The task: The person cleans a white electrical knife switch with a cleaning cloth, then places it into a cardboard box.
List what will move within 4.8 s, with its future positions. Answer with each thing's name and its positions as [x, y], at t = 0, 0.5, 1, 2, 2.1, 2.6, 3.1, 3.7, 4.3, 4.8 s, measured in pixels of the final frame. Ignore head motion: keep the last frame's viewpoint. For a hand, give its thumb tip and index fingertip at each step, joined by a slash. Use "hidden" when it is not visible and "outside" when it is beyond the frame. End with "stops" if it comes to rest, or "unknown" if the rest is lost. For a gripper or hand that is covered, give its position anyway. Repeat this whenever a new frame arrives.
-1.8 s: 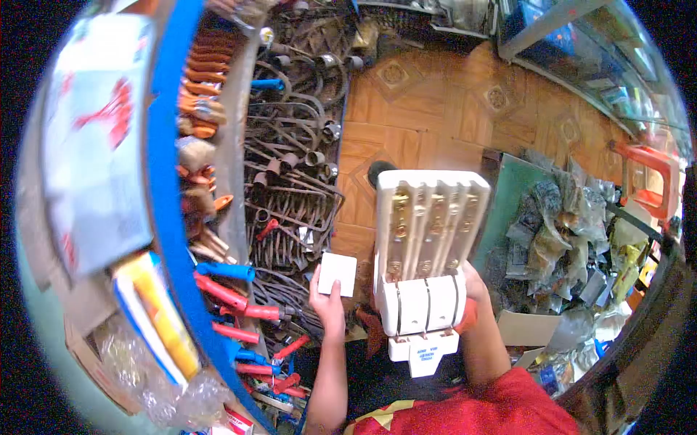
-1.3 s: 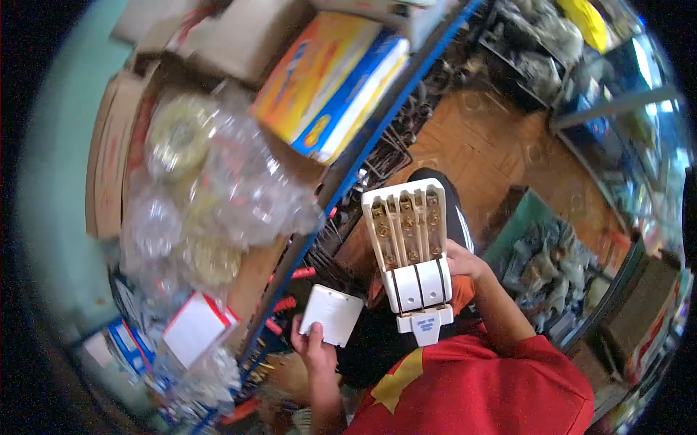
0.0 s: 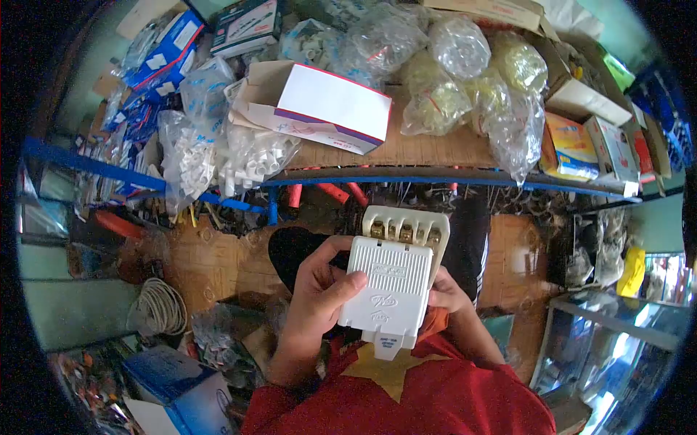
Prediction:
white electrical knife switch: [401, 272] [434, 266] [441, 264] [442, 266] [441, 266] [434, 265] [437, 264] [429, 266] [437, 264] [429, 269]
white ribbed switch cover: [387, 289] [428, 284] [449, 274] [457, 268] [456, 268] [432, 267] [417, 272] [429, 269] [434, 264] [434, 258]
orange cleaning cloth: [435, 321] [461, 317] [471, 309] [472, 309] [472, 308] [468, 302] [463, 297] [462, 302] [459, 305] [453, 308]
left hand: [361, 273]/[361, 247] [402, 252]/[416, 239] [427, 237]/[438, 231] [437, 251]/[442, 233] [437, 252]/[442, 234] [409, 234]/[421, 228] [403, 237]/[414, 235] [419, 240]/[417, 236] [421, 235]/[408, 207] [419, 230]/[410, 207]
right hand: [426, 297]/[399, 266] [449, 301]/[436, 272] [460, 296]/[449, 271] [463, 295]/[454, 270] [463, 295]/[453, 269] [458, 292]/[449, 257] [457, 297]/[460, 254] [453, 295]/[449, 258] [451, 296]/[443, 260] [445, 292]/[433, 262]

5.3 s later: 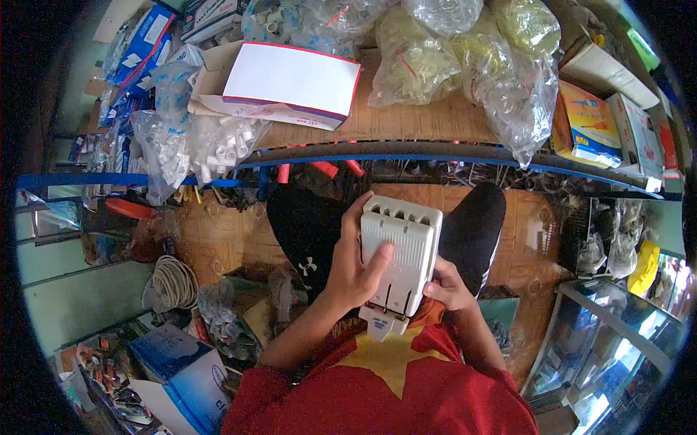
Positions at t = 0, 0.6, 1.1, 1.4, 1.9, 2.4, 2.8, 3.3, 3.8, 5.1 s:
white electrical knife switch: [394, 266] [405, 267] [400, 270] [403, 268] [402, 272] [403, 275] [401, 284] [397, 283] [392, 281] [378, 278]
white ribbed switch cover: [394, 257] [399, 259] [391, 235] [389, 209] [390, 227] [371, 269] [360, 246] [364, 247] [364, 251] [408, 283]
orange cleaning cloth: [429, 311] [435, 312] [435, 310] [440, 311] [438, 313] [439, 319] [436, 320] [432, 319] [429, 318] [441, 326]
left hand: [394, 248]/[365, 196] [398, 292]/[394, 216] [378, 258]/[381, 217] [386, 214]/[377, 172] [383, 228]/[394, 196] [381, 242]/[376, 222] [379, 231]/[371, 210] [372, 218]/[383, 199] [373, 219]/[383, 216] [394, 258]/[376, 233]
right hand: [421, 289]/[409, 257] [428, 287]/[412, 254] [427, 286]/[410, 254] [434, 282]/[409, 247] [428, 285]/[409, 251] [425, 301]/[410, 265] [422, 299]/[409, 257] [419, 297]/[406, 259] [417, 295]/[403, 261] [422, 296]/[419, 279]

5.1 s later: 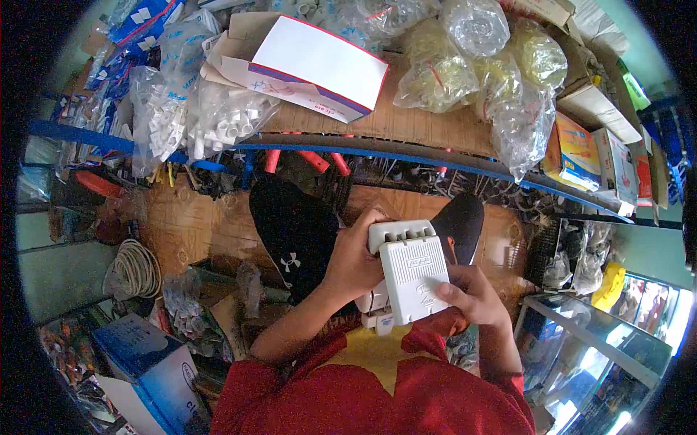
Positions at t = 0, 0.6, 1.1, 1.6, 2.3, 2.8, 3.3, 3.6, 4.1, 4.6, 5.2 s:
white electrical knife switch: [390, 272] [396, 263] [397, 266] [396, 259] [396, 261] [394, 255] [389, 254] [394, 262] [390, 267] [395, 257] [392, 262]
white ribbed switch cover: [416, 278] [413, 285] [404, 296] [400, 289] [402, 274] [397, 256] [391, 252] [398, 257] [392, 258] stops
orange cleaning cloth: [448, 319] [442, 315] [441, 264] [444, 263] [429, 308] [422, 298] [417, 299] [413, 305] [411, 306] [413, 297] [409, 302]
left hand: [407, 253]/[390, 227] [393, 273]/[401, 222] [355, 288]/[400, 231] [354, 274]/[399, 222] [339, 257]/[395, 217] [334, 231]/[391, 192] [337, 218]/[388, 196] [378, 222]/[396, 187] [405, 239]/[411, 220] [399, 230]/[403, 210] [400, 237]/[401, 217]
right hand: [434, 290]/[423, 275] [434, 295]/[420, 276] [425, 309]/[416, 292] [419, 305]/[412, 285] [414, 298]/[433, 263] [413, 274]/[429, 226] [410, 269]/[415, 231] [406, 273]/[409, 241] [401, 271]/[404, 242] [411, 264]/[422, 240] [407, 276]/[421, 257]

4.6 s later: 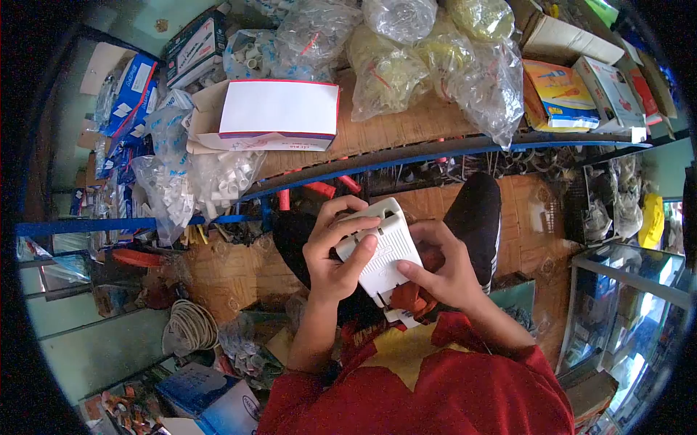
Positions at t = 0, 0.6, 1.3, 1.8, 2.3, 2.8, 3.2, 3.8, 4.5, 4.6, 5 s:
white electrical knife switch: [382, 263] [383, 267] [373, 270] [385, 271] [387, 277] [387, 288] [387, 289] [386, 279] stops
white ribbed switch cover: [381, 259] [383, 260] [362, 239] [378, 244] [383, 256] [383, 263] [384, 263] [386, 257] stops
orange cleaning cloth: [414, 296] [415, 301] [461, 269] [440, 286] [437, 285] [434, 297] stops
left hand: [375, 238]/[373, 219] [377, 244]/[374, 226] [337, 217]/[339, 198] [369, 227]/[364, 206] [386, 248]/[374, 216] [385, 249]/[382, 232] [385, 249]/[380, 226] [389, 270]/[354, 214] [387, 265]/[368, 235] stops
right hand: [401, 265]/[413, 239] [406, 276]/[417, 255] [455, 256]/[436, 219] [402, 272]/[397, 256] [408, 283]/[398, 257] [406, 288]/[394, 267] stops

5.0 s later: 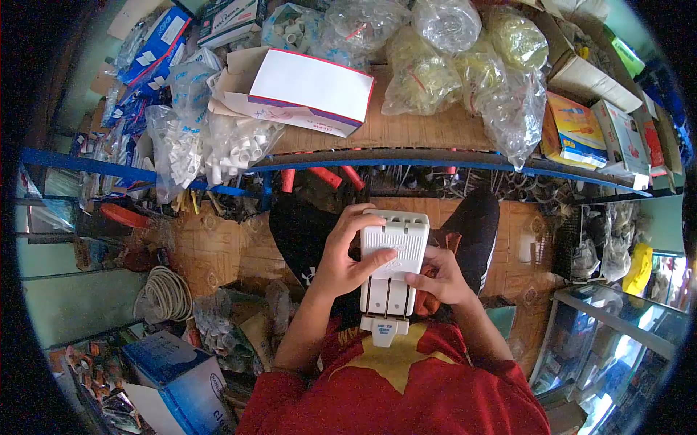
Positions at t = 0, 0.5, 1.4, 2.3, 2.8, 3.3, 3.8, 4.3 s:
white electrical knife switch: [390, 274] [391, 276] [393, 273] [398, 255] [404, 259] [407, 267] [400, 266] [403, 277]
white ribbed switch cover: [393, 250] [393, 250] [395, 244] [389, 223] [396, 231] [395, 239] [383, 233] [391, 259]
orange cleaning cloth: [428, 296] [429, 298] [431, 295] [457, 296] [478, 257] [356, 228] [367, 260] [526, 244]
left hand: [395, 255]/[382, 220] [399, 254]/[395, 218] [398, 271]/[379, 199] [358, 227]/[409, 209] [356, 223]/[402, 216] [377, 238]/[398, 229] [378, 243]/[388, 207] [371, 288]/[400, 228]
right hand: [407, 280]/[400, 260] [406, 279]/[401, 261] [409, 272]/[402, 257] [469, 255]/[445, 251] [519, 266]/[487, 219] [393, 240]/[384, 236] [393, 286]/[399, 275] [559, 247]/[545, 211]

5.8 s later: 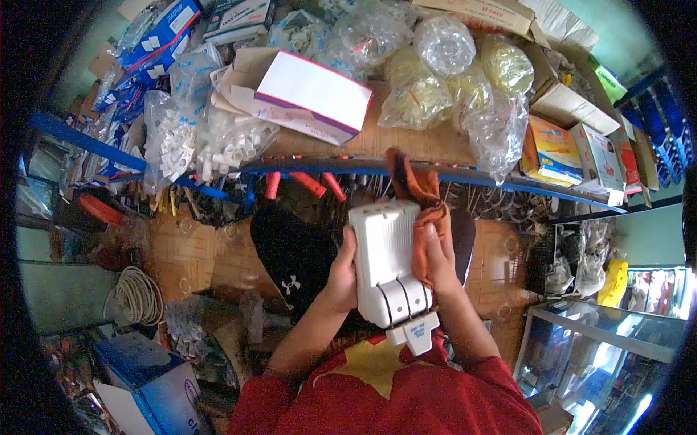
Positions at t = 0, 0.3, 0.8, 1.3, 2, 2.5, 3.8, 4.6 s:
white electrical knife switch: [393, 272] [386, 241] [385, 245] [377, 249] [377, 255] [371, 259] [379, 255] [381, 263]
white ribbed switch cover: [387, 244] [370, 211] [372, 214] [366, 215] [370, 216] [364, 223] [368, 228] [374, 232]
orange cleaning cloth: [425, 212] [435, 231] [434, 243] [422, 248] [435, 258] [420, 244] [417, 266] [415, 269]
left hand: [345, 226]/[386, 208] [323, 205]/[369, 184] [331, 209]/[387, 195] [359, 231]/[389, 215] [368, 240]/[371, 203] [365, 248]/[357, 203] [372, 248]/[380, 221] [365, 254]/[374, 223]
right hand: [423, 225]/[425, 197] [449, 269]/[429, 245] [415, 296]/[429, 264] [408, 304]/[419, 265] [414, 306]/[434, 283] [404, 290]/[419, 255] [405, 205]/[414, 220] [388, 250]/[393, 220]

